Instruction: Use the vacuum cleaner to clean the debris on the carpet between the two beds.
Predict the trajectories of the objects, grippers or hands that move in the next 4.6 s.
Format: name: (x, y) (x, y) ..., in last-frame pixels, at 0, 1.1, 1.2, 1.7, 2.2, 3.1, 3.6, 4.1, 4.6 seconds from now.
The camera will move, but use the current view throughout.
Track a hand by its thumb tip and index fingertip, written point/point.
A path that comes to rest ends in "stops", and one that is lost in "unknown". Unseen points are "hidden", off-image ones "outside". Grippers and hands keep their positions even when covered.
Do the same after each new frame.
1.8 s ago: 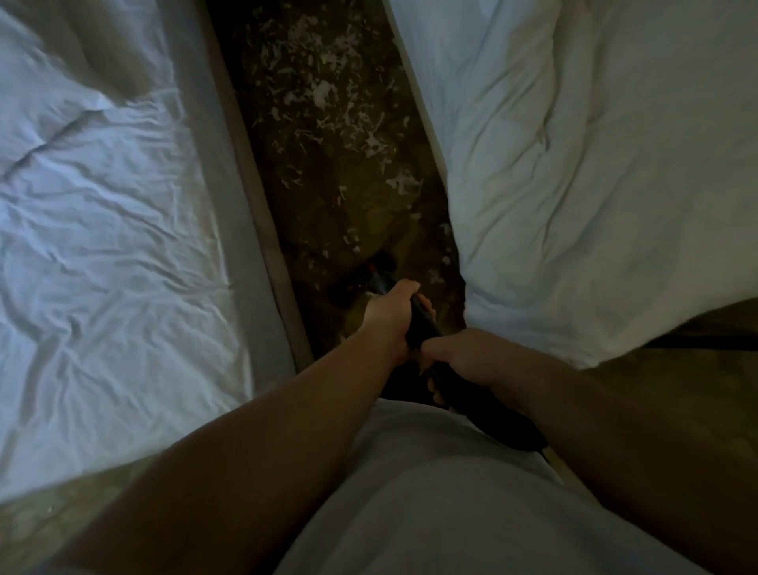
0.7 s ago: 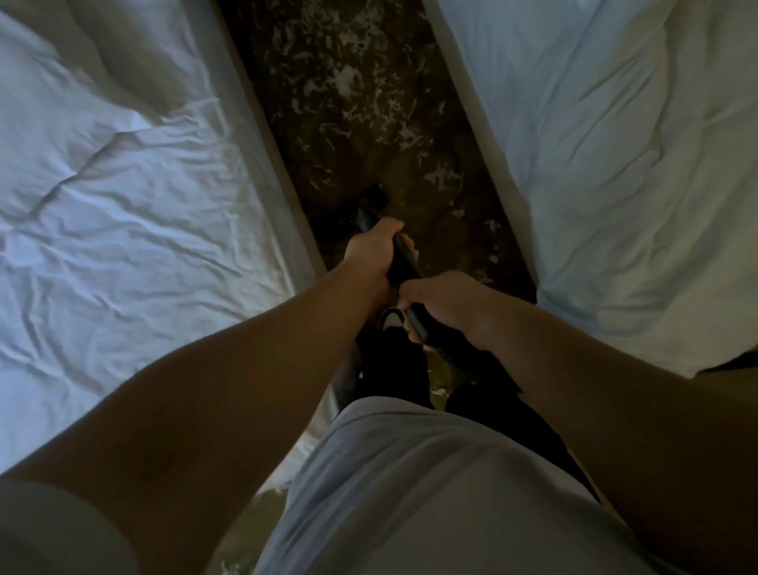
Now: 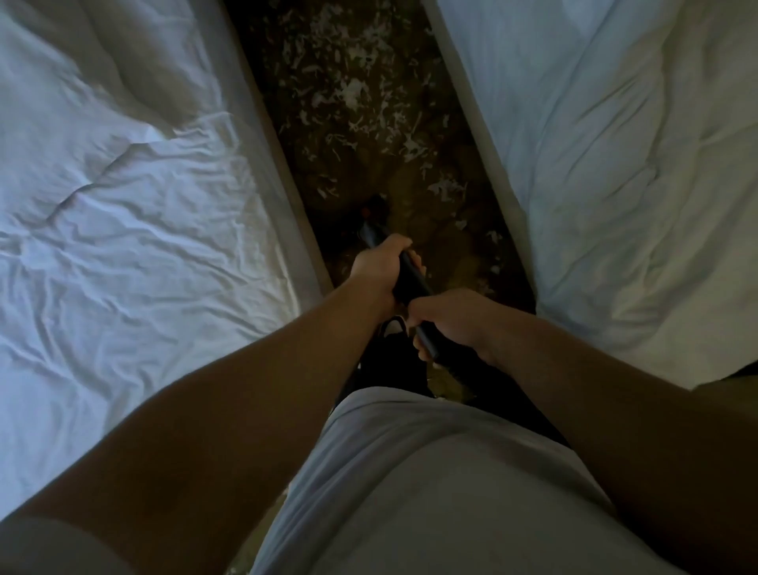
black vacuum cleaner wand with floor head and hose: (410, 281) (700, 548) (714, 555) (674, 476) (531, 297) (578, 312) (618, 417) (493, 320) (390, 280)
left hand: (411, 246)/(409, 256) (686, 488)/(682, 500) (705, 494)/(704, 510) (675, 425)/(673, 439) (542, 261)/(538, 275) (588, 280)/(585, 287) (631, 392)/(630, 397) (499, 286)/(495, 295) (391, 245)/(388, 253)
right hand: (409, 323)/(412, 334) outside outside (683, 529)/(677, 546) (520, 336)/(523, 349) (567, 349)/(573, 363) (607, 458)/(599, 473) (494, 364)/(495, 378) (394, 319)/(398, 327)

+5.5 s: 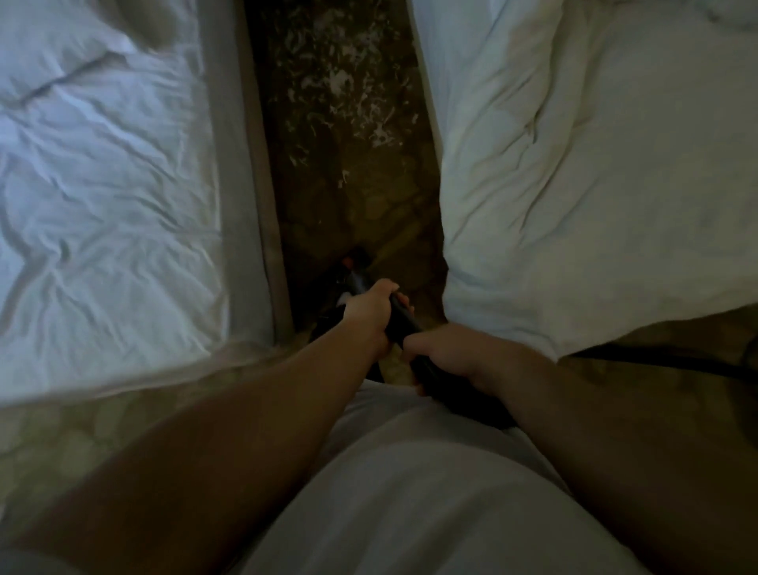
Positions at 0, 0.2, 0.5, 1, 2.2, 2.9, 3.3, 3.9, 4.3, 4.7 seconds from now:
black vacuum cleaner wand with floor head and hose: (402, 322) (435, 394) (439, 468) outside outside outside outside outside outside outside
left hand: (400, 291)/(400, 299) (428, 352)/(435, 366) (429, 432)/(434, 447) outside outside outside outside outside outside outside
right hand: (401, 356)/(409, 372) (442, 437)/(449, 452) (451, 525)/(461, 539) outside outside outside outside outside outside outside

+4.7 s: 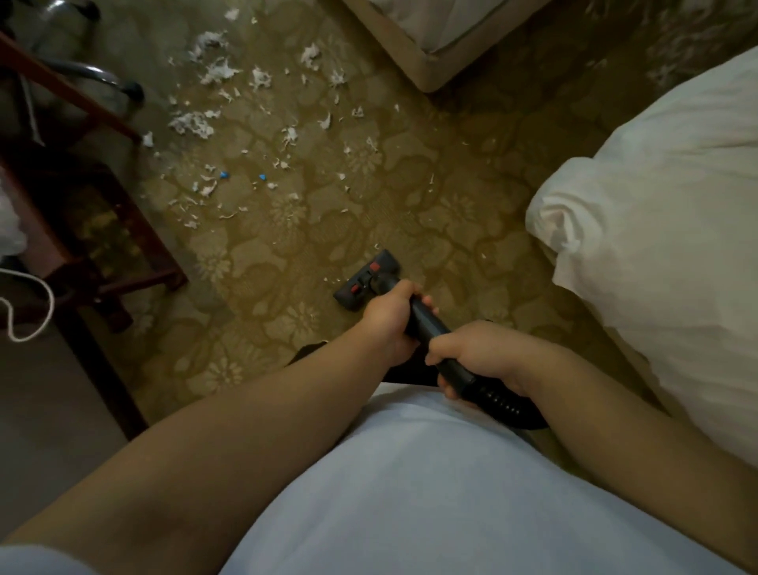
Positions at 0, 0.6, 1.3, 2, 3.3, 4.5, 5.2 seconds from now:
black vacuum cleaner wand with floor head and hose: (425, 325) (237, 285) (349, 361) (396, 418) (164, 286) (308, 207) (49, 112)
left hand: (423, 293)/(422, 297) (247, 258)/(243, 259) (354, 329)/(352, 332) (395, 377)/(394, 383) (171, 255)/(169, 257) (317, 183)/(316, 186) (55, 92)/(50, 91)
right hand: (426, 359)/(436, 379) (229, 316)/(244, 328) (347, 403)/(359, 413) (399, 466)/(408, 469) (151, 313)/(166, 322) (299, 232)/(311, 245) (35, 125)/(69, 144)

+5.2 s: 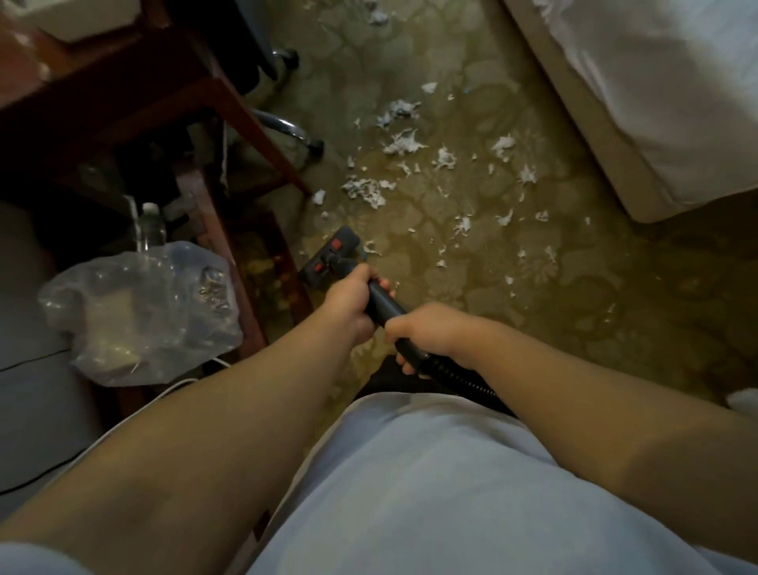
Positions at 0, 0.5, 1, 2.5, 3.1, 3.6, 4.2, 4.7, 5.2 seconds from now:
black vacuum cleaner wand with floor head and hose: (383, 307) (395, 330) (575, 409) (479, 190) (337, 69) (337, 143) (398, 232) (460, 290) (336, 257)
left hand: (382, 276)/(382, 279) (393, 301)/(394, 304) (561, 368)/(565, 374) (492, 172)/(492, 171) (349, 50)/(347, 51) (347, 126)/(349, 132) (406, 211)/(406, 213) (467, 267)/(468, 271) (347, 233)/(345, 236)
right hand: (384, 339)/(395, 346) (402, 364)/(412, 369) (602, 461)/(603, 470) (470, 209)/(471, 231) (323, 85)/(330, 94) (310, 157)/(318, 166) (384, 262)/(383, 264) (458, 334)/(455, 334) (329, 293)/(333, 295)

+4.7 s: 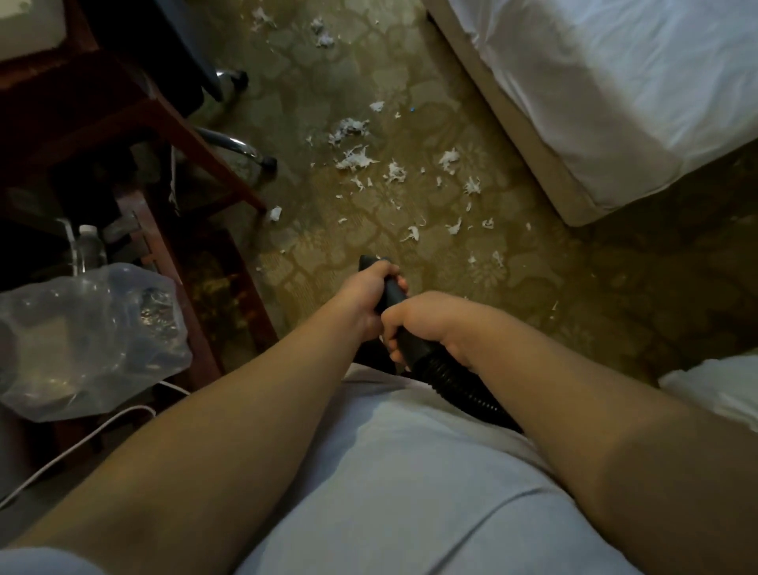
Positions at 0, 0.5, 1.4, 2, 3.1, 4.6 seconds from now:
black vacuum cleaner wand with floor head and hose: (392, 298) (275, 273) (310, 271) (573, 347) (482, 71) (531, 290)
left hand: (401, 276)/(400, 280) (286, 248)/(284, 251) (322, 247)/(323, 250) (589, 329)/(585, 333) (496, 70)/(490, 73) (546, 279)/(543, 283)
right hand: (390, 339)/(387, 339) (267, 308)/(272, 309) (301, 304)/(303, 308) (562, 382)/(561, 379) (465, 69)/(466, 84) (514, 310)/(510, 318)

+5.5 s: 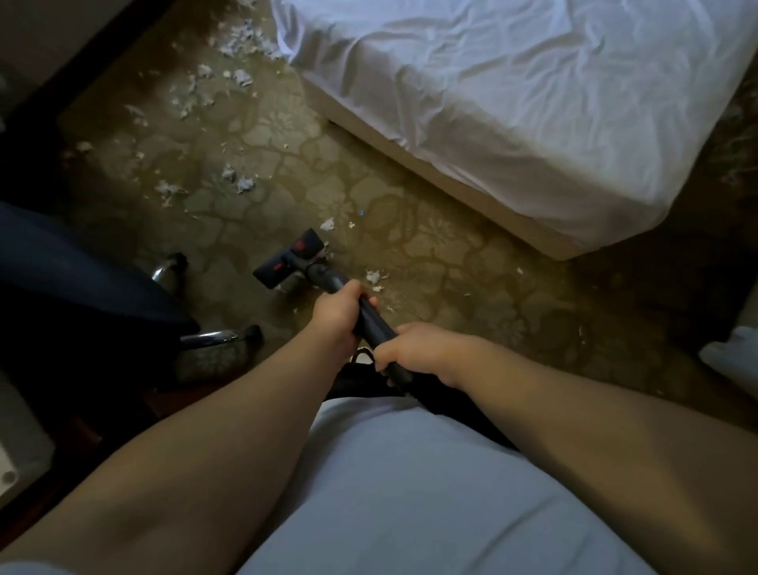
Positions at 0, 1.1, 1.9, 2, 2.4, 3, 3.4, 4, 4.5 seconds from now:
black vacuum cleaner wand with floor head and hose: (372, 325) (623, 396) (410, 325) (359, 303) (287, 269) (355, 270) (525, 319) (637, 342) (449, 228)
left hand: (366, 293)/(362, 294) (610, 360)/(605, 363) (403, 293)/(405, 298) (355, 274)/(357, 279) (287, 242)/(287, 244) (356, 246)/(356, 247) (512, 292)/(514, 296) (625, 312)/(623, 319) (443, 208)/(442, 209)
right hand: (373, 368)/(378, 357) (667, 455)/(642, 441) (418, 364)/(423, 365) (365, 340)/(373, 340) (280, 298)/(295, 297) (355, 302)/(364, 305) (548, 357)/(552, 354) (659, 378)/(656, 380) (454, 246)/(460, 256)

